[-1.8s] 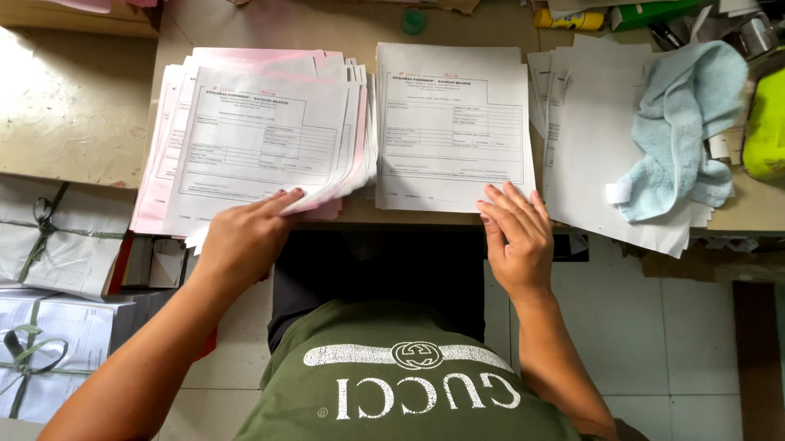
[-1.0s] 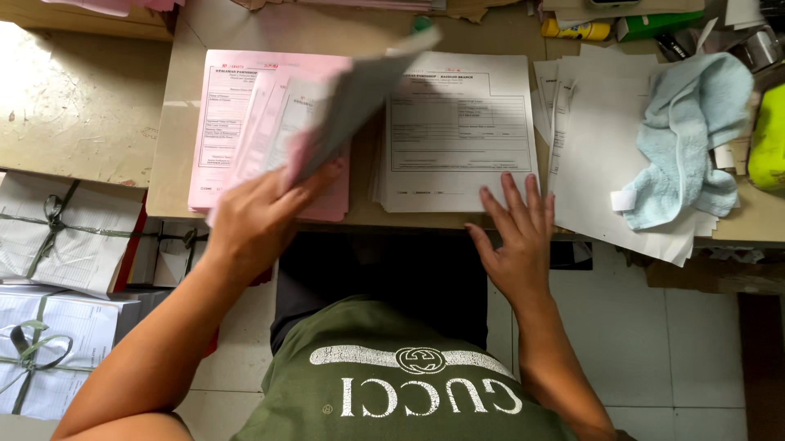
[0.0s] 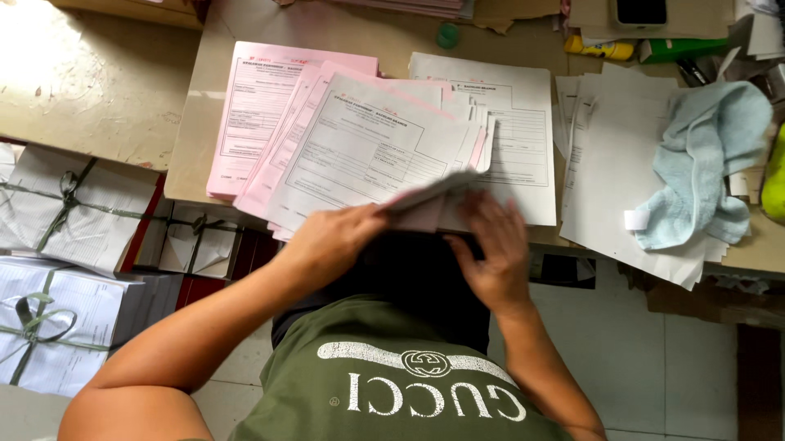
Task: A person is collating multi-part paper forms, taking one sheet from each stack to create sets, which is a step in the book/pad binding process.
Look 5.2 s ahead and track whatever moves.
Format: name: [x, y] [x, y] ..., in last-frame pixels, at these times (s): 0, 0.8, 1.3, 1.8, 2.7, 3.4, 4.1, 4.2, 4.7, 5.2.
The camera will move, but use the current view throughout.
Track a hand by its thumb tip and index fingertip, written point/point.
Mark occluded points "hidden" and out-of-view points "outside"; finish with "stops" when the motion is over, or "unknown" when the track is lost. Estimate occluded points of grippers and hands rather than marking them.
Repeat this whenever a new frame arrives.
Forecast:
bundle of collated pink and white forms: [368, 153] [291, 134] [294, 138] [330, 121] [291, 145] [356, 167] [272, 156] [281, 156] [361, 164] [290, 138]
white form sheet: [509, 141] [479, 146] [477, 144] [419, 151] hidden hidden hidden hidden hidden hidden
white form sheet: hidden hidden hidden [511, 142] [486, 162] hidden hidden hidden hidden hidden
white form sheet: hidden hidden hidden hidden hidden [505, 172] [476, 162] [474, 157] hidden hidden
left hand: [370, 231]/[384, 221] [306, 196]/[306, 194] [308, 191]/[312, 185] [344, 186]/[333, 189] [334, 229]/[330, 215] [379, 235]/[394, 218] [302, 221]/[305, 219] [302, 211]/[298, 202] [378, 233]/[395, 218] [327, 223]/[322, 210]
right hand: [443, 235]/[462, 215] [489, 232]/[481, 221] [485, 229]/[478, 218] [432, 223]/[428, 214] [501, 241]/[495, 226] [409, 232]/[412, 222] [488, 238]/[483, 227] [483, 234]/[477, 224] [437, 230]/[449, 216] [498, 229]/[496, 221]

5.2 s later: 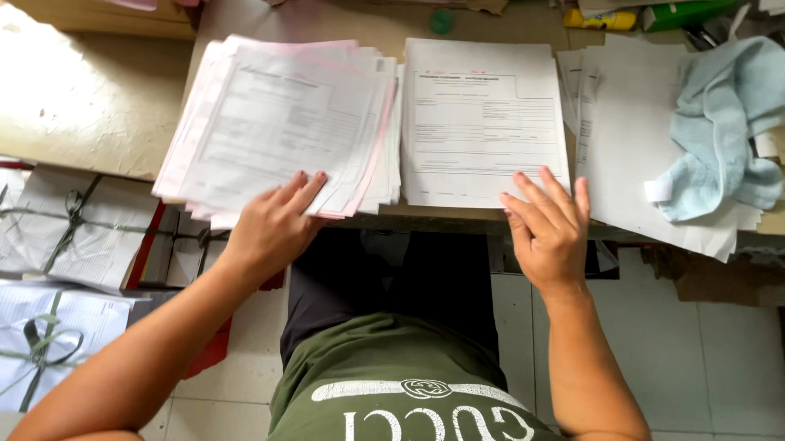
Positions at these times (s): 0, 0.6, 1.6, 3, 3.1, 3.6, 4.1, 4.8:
bundle of collated pink and white forms: [282, 129] [343, 115] [295, 135] [299, 127] [302, 122] [369, 140] [298, 125] [328, 119]
white form sheet: [485, 123] [422, 162] hidden hidden hidden hidden hidden hidden
white form sheet: hidden [511, 120] [486, 120] hidden hidden hidden hidden hidden
white form sheet: hidden hidden hidden [478, 123] [474, 123] [447, 178] hidden hidden
left hand: [327, 214]/[321, 201] [354, 180]/[364, 175] [311, 210]/[311, 202] [324, 203]/[322, 194] [321, 186]/[321, 177] [375, 211]/[392, 203] [338, 214]/[334, 213] [328, 205]/[338, 174]
right hand: [505, 207]/[502, 198] [430, 222]/[424, 216] [511, 203]/[500, 192] [501, 208]/[491, 196] [493, 208]/[483, 195] [461, 210]/[474, 175] [511, 205]/[503, 192] [511, 205]/[503, 194]

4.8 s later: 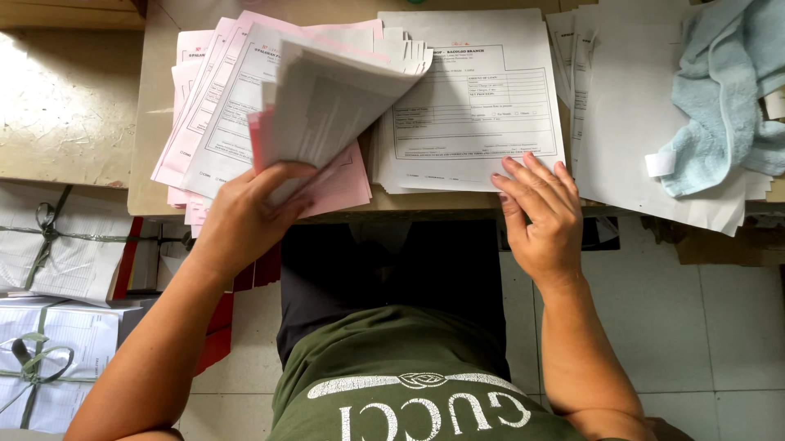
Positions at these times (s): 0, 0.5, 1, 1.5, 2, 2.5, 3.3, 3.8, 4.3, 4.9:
bundle of collated pink and white forms: [294, 110] [296, 114] [360, 131] [292, 93] [283, 122] [287, 121] [324, 88] [259, 132] [292, 116] [372, 143]
white form sheet: hidden hidden [506, 101] [506, 101] [476, 114] [469, 115] hidden hidden hidden hidden
left hand: [305, 203]/[311, 170] [288, 196]/[309, 194] [374, 218]/[379, 218] [329, 146]/[315, 135] [296, 210]/[290, 204] [291, 211]/[288, 202] [270, 194]/[327, 170] [283, 221]/[285, 217] [303, 208]/[296, 194] [384, 233]/[384, 226]
right hand: [501, 191]/[492, 180] [497, 195]/[488, 183] [430, 219]/[422, 207] [495, 212]/[505, 174] [504, 200]/[498, 192] [497, 201]/[491, 193] [481, 199]/[496, 160] [497, 191]/[491, 179] [517, 190]/[506, 184] [453, 220]/[455, 210]

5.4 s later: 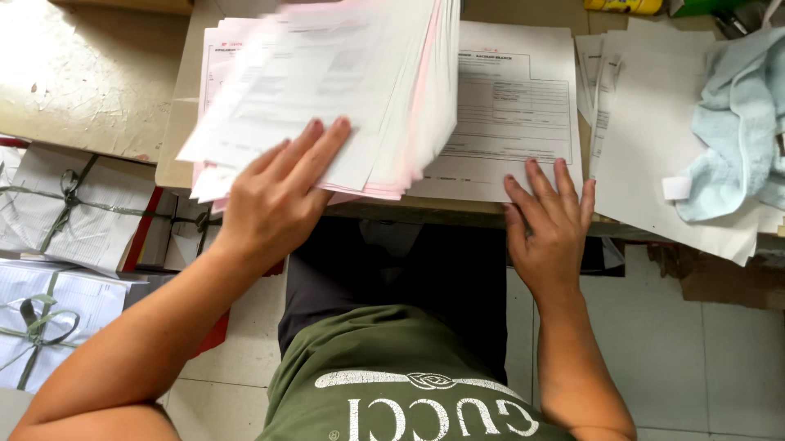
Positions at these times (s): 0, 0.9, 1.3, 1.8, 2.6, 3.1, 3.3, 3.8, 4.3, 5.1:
bundle of collated pink and white forms: [331, 98] [371, 121] [345, 64] [288, 111] [384, 121] [302, 114] [303, 109] [381, 104] [315, 65] [335, 105]
white form sheet: [497, 113] [456, 163] hidden hidden hidden hidden hidden hidden hidden hidden
white form sheet: hidden [492, 108] [492, 108] [492, 108] [467, 168] hidden hidden hidden hidden hidden
white form sheet: hidden hidden hidden hidden [515, 104] [515, 104] [499, 111] [446, 155] hidden hidden
white form sheet: hidden hidden hidden hidden hidden hidden hidden [516, 108] [516, 108] [500, 113]
left hand: [317, 172]/[343, 144] [398, 217]/[394, 197] [286, 135]/[345, 131] [291, 184]/[294, 184] [377, 193]/[398, 184] [317, 199]/[321, 196] [308, 188]/[308, 181] [386, 189]/[393, 177] [310, 124]/[344, 139] [334, 178]/[332, 175]
right hand: [507, 203]/[504, 180] [433, 219]/[423, 206] [496, 213]/[515, 168] [513, 200]/[507, 186] [482, 207]/[503, 168] [517, 202]/[507, 193] [504, 202]/[498, 195] [439, 214]/[424, 205] [495, 208]/[507, 173] [514, 197]/[508, 184]

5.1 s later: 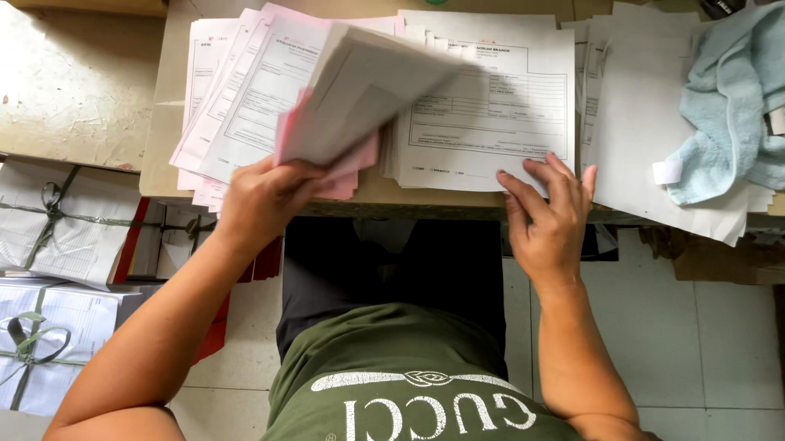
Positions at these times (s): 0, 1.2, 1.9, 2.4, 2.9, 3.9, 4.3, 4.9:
bundle of collated pink and white forms: [319, 104] [319, 86] [303, 91] [353, 122] [295, 94] [372, 116] [288, 80] [292, 65]
white form sheet: hidden hidden hidden hidden hidden [532, 98] [532, 98] [464, 115]
left hand: [323, 179]/[321, 176] [319, 153]/[314, 153] [313, 179]/[298, 169] [393, 230]/[382, 203] [284, 166]/[319, 135] [384, 207]/[387, 200] [279, 140]/[292, 108] [294, 152]/[298, 142]
right hand: [506, 190]/[500, 177] [495, 198]/[497, 169] [508, 189]/[496, 179] [435, 208]/[432, 200] [505, 194]/[494, 174] [450, 205]/[449, 195] [495, 205]/[501, 167] [489, 198]/[475, 182]

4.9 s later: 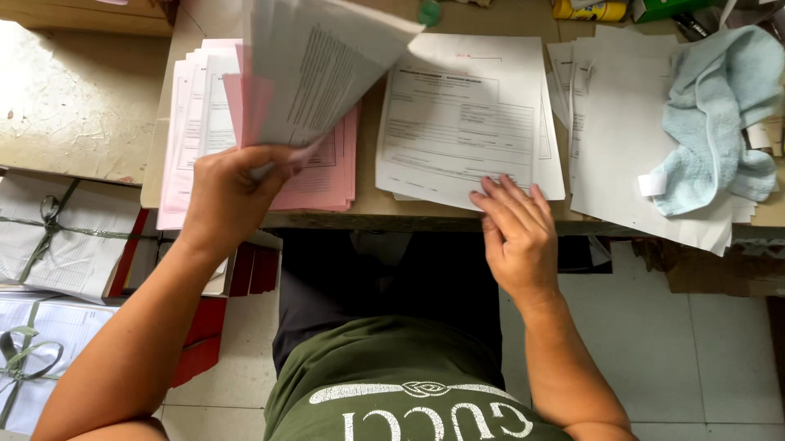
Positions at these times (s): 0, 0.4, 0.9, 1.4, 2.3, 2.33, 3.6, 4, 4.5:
bundle of collated pink and white forms: [294, 86] [369, 142] [280, 117] [291, 90] [292, 3] outside [220, 106] [206, 99] [226, 31]
white form sheet: hidden [523, 117] [523, 117] [463, 119] hidden hidden hidden hidden hidden
white form sheet: hidden hidden hidden hidden [462, 117] [462, 117] [462, 117] [462, 117] [398, 123]
left hand: [295, 167]/[299, 158] [379, 233]/[382, 223] [299, 193]/[301, 190] [303, 183]/[297, 172] [242, 101]/[315, 79] [259, 105]/[291, 99] [257, 178]/[244, 180] [234, 174]/[234, 141] [231, 130]/[252, 111]
right hand: [484, 211]/[470, 197] [438, 228]/[431, 212] [492, 210]/[491, 193] [482, 204]/[474, 196] [305, 249]/[274, 204] [304, 250]/[274, 205] [500, 215]/[496, 188] [506, 197]/[491, 182] [431, 197]/[413, 186]

